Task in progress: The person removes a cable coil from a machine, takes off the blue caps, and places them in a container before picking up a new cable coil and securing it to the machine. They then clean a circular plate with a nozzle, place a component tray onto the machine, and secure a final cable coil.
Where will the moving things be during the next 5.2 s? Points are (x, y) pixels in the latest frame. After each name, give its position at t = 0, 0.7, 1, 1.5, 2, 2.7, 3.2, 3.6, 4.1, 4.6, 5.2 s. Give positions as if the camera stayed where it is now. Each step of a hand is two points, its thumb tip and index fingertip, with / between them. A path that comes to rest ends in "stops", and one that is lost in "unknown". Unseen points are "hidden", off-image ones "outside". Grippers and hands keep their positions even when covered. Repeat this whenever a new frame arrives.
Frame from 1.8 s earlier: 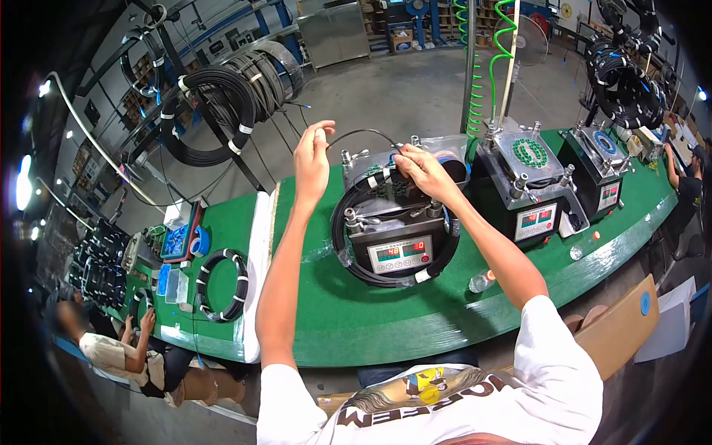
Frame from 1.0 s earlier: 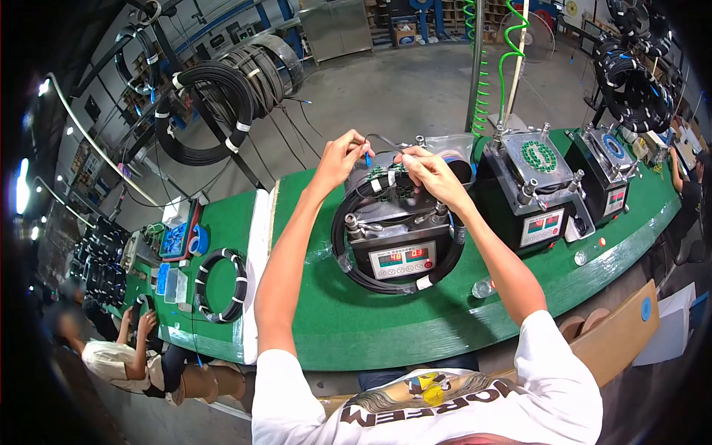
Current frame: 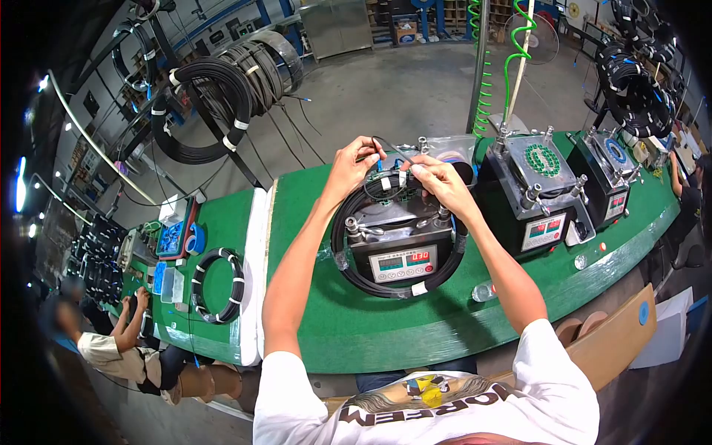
left hand: (380, 156)/(380, 147) (381, 168)/(378, 162) (358, 182)/(371, 178) (343, 225)/(346, 203) (353, 261)/(330, 248) (352, 260)/(332, 249) (318, 187)/(322, 184) (350, 144)/(351, 151) (335, 150)/(338, 147) (332, 143)/(335, 145) (335, 149)/(326, 147)
right hand: (415, 169)/(406, 180) (416, 193)/(421, 202) (411, 141)/(415, 134) (424, 136)/(422, 141) (415, 129)/(428, 135) (418, 129)/(429, 140) (437, 137)/(428, 152) (454, 207)/(450, 204) (456, 213)/(453, 203) (457, 221)/(455, 212) (456, 222)/(455, 213)

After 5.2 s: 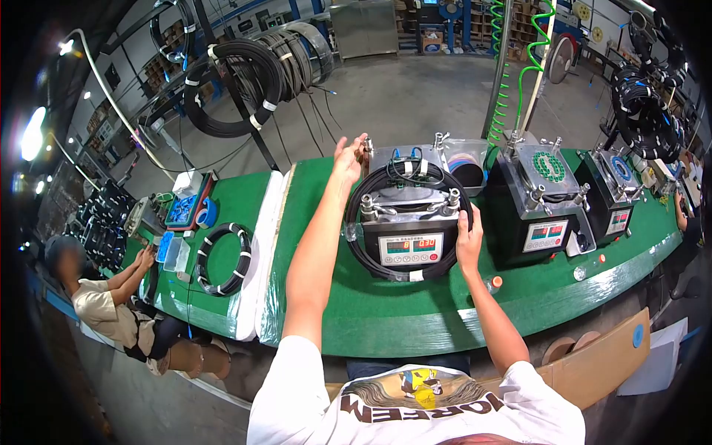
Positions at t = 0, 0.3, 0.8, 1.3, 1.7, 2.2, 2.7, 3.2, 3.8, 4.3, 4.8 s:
left hand: (357, 137)/(348, 134) (365, 186)/(362, 169) (355, 214)/(349, 211) (362, 215)/(354, 208) (358, 216)/(354, 212) (362, 216)/(349, 198) (360, 221)/(350, 204) (373, 253)/(343, 234) (373, 253)/(344, 234) (372, 252)/(346, 235) (355, 205)/(359, 192)
right hand: (464, 212)/(463, 204) (464, 212)/(464, 204) (464, 212)/(463, 204) (455, 242)/(470, 230) (449, 243)/(464, 233) (433, 218)/(446, 205) (465, 203)/(468, 201) (477, 199)/(477, 198) (466, 202)/(468, 194) (464, 207)/(472, 193) (430, 258)/(440, 224)

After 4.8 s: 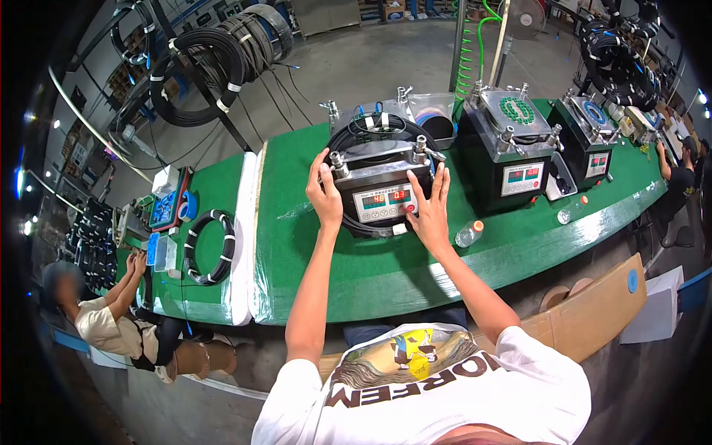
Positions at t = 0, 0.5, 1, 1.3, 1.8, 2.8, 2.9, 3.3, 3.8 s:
left hand: (323, 163)/(327, 151) (322, 166)/(324, 161) (323, 167)/(324, 167) (325, 173)/(325, 169) (307, 138)/(311, 151) (332, 108)/(329, 115) (335, 107)/(334, 113) (337, 122)/(348, 122) (318, 153)/(333, 175)
right hand: (406, 208)/(410, 172) (408, 207)/(410, 174) (408, 205)/(414, 174) (436, 156)/(441, 151) (434, 122)/(442, 143) (401, 86)/(401, 84) (406, 85)/(405, 85) (403, 105)/(398, 104) (440, 130)/(434, 153)

